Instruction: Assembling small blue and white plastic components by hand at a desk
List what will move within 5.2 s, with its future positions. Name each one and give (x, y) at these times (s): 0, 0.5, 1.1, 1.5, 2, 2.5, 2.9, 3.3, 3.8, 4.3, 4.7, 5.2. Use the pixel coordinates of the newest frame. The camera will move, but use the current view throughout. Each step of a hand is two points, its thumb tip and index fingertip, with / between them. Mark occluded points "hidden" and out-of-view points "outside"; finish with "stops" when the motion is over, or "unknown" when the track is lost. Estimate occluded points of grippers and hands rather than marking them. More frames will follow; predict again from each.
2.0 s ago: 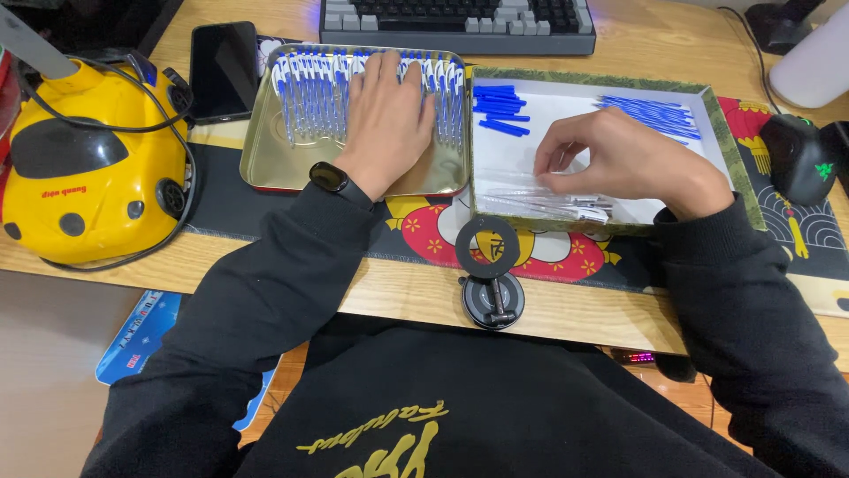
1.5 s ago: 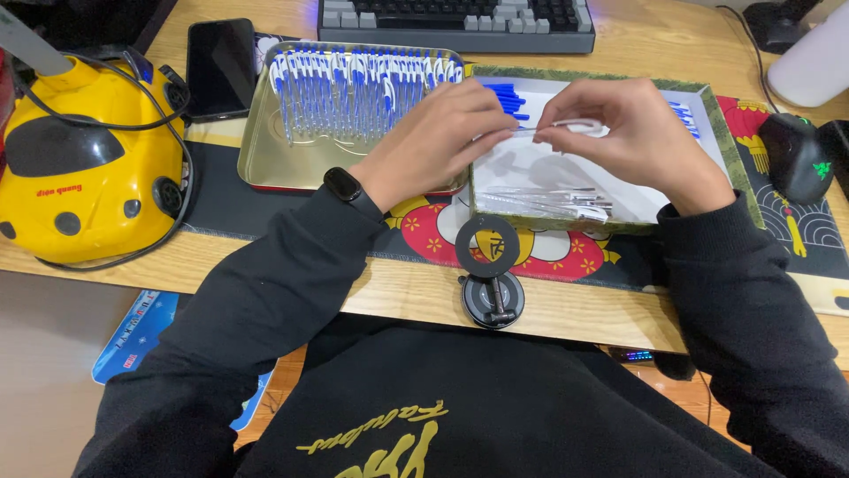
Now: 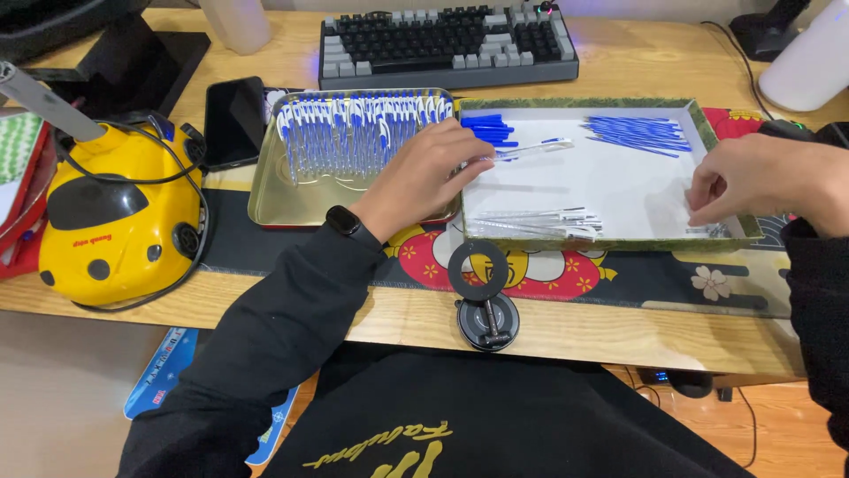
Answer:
thin blue ink refill: hidden hidden hidden hidden hidden hidden hidden hidden hidden (641, 148) (644, 155) (602, 148)
right hand: (695, 224)/(705, 218) (671, 190)/(679, 191) (575, 135)/(568, 134) (574, 140)/(570, 135) (560, 149)/(549, 150) (561, 145)/(544, 144) (521, 218)/(512, 215) (516, 219)/(508, 218) (623, 156)/(621, 144) (631, 156)/(634, 158) (629, 152)/(632, 143) (615, 145)/(572, 129)

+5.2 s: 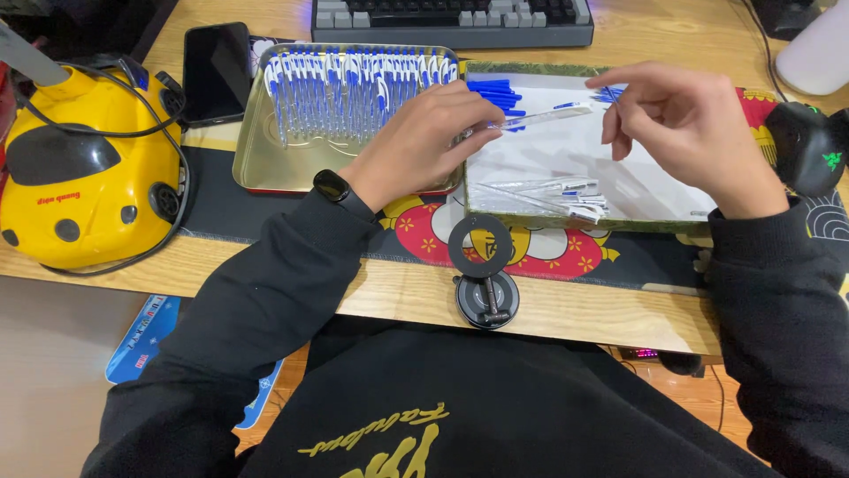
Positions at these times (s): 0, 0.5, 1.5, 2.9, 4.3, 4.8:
thin blue ink refill: (621, 119) (626, 78) (674, 105) (681, 81) (532, 127) (531, 124)
short blue plastic pen plunger: hidden hidden (510, 125) (510, 125) hidden (527, 147)
left hand: (497, 137)/(499, 128) (499, 134)/(500, 128) (496, 132)/(497, 125) (495, 131)/(495, 112) (498, 141)/(515, 126) (497, 139)/(515, 122)
right hand: (636, 117)/(590, 96) (612, 87)/(601, 96) (613, 85)/(595, 95) (610, 86)/(597, 88) (496, 152)/(496, 140) (503, 146)/(508, 141)

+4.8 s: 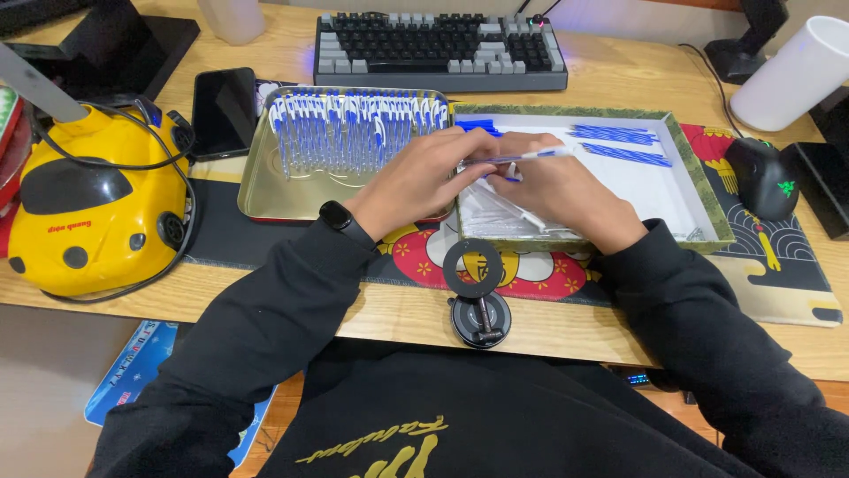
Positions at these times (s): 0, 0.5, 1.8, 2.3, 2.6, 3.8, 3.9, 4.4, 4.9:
clear pen barrel with white clip: (517, 157) (509, 134) (498, 147) (489, 147) (492, 151) (478, 160) (477, 162) (470, 158) (471, 159)
thin blue ink refill: (515, 158) (504, 136) hidden hidden hidden hidden hidden hidden hidden
short blue plastic pen plunger: (512, 178) (525, 152) (568, 131) (551, 139) (557, 143) (521, 156) (518, 163) (521, 156) (505, 158)
left hand: (484, 171)/(500, 156) (476, 150)/(507, 125) (488, 155)/(514, 138) (492, 155)/(512, 140) (496, 157)/(518, 141) (494, 165)/(516, 150) (496, 170)/(513, 152) (496, 167)/(489, 148) (494, 168)/(492, 160)
right hand: (490, 177)/(494, 173) (510, 162)/(505, 151) (538, 132)/(536, 127) (526, 150)/(522, 140) (525, 154)/(533, 143) (536, 162)/(507, 155) (528, 170)/(498, 161) (536, 157)/(496, 155) (514, 164)/(497, 157)

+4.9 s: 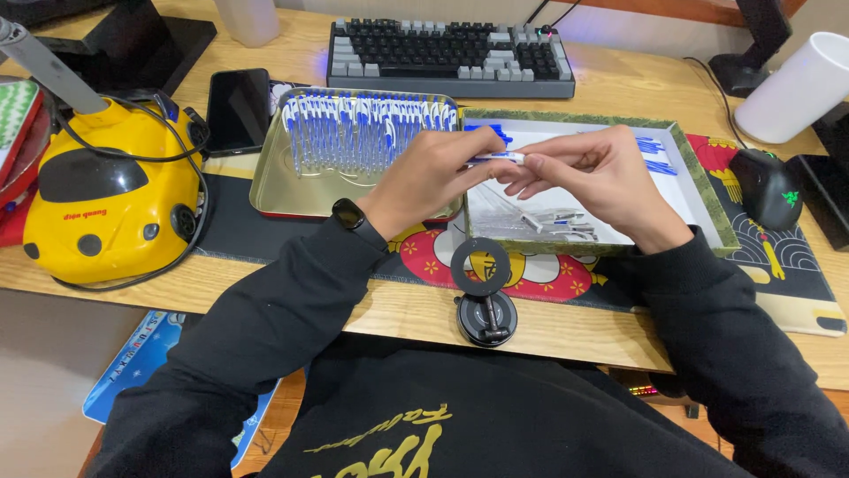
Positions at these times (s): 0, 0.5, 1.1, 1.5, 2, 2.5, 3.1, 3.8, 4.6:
clear pen barrel with white clip: (484, 158) (462, 104) (398, 152) stops
clear pen barrel with white clip: (513, 207) (513, 207) (513, 207) (513, 207) (513, 207) (513, 207) (514, 202) (530, 162) (530, 149)
left hand: (506, 167)/(505, 159) (468, 117)/(482, 82) (277, 115)/(291, 113) (293, 121)/(305, 115) (296, 125)/(304, 104) (328, 93)/(340, 83) (351, 80)/(361, 77) (495, 168)/(507, 154) (489, 160)/(497, 146)
right hand: (526, 164)/(509, 157) (554, 138)/(541, 145) (570, 159)/(568, 166) (594, 142)/(586, 134) (580, 133)/(566, 134) (560, 210)/(549, 207) (516, 207)/(516, 215) (556, 167)/(547, 171) (689, 241)/(691, 246)

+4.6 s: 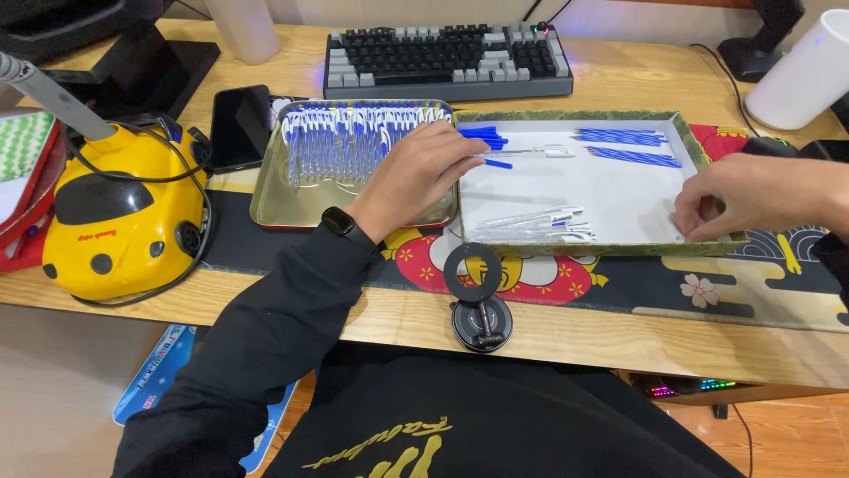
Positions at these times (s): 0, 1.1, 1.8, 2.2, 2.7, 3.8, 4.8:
clear pen barrel with white clip: (517, 151) (507, 138) (507, 137) (509, 145) stops
thin blue ink refill: hidden hidden hidden hidden hidden (618, 158) (601, 136)
tiny metal spring: (681, 232) hidden hidden hidden (503, 173) stops
left hand: (478, 164)/(486, 149) (469, 156)/(474, 140) (463, 155)/(473, 138) (463, 157)/(469, 146) (468, 163)/(468, 154) stops
right hand: (696, 236)/(698, 241) (567, 138)/(552, 120) (568, 137)/(552, 124) (566, 145)/(545, 137) (550, 156)/(535, 144) (606, 163)/(612, 163) (577, 134)/(569, 138)

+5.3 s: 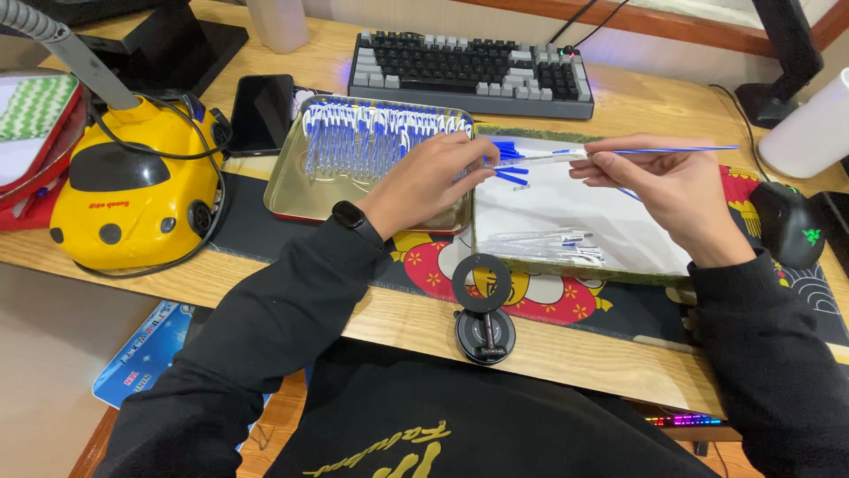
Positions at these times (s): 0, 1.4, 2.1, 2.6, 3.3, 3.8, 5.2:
thin blue ink refill: (663, 150) (643, 157) (640, 132) (520, 159) (525, 170) stops
short blue plastic pen plunger: (511, 178) (511, 178) (511, 178) (515, 182) (520, 188) (525, 188) (535, 197)
right hand: (597, 157)/(584, 152) (584, 162)/(570, 154) (555, 152)/(540, 141) (513, 184)/(506, 163) (516, 201)/(500, 188) (520, 198)/(515, 186) (533, 203)/(523, 199)

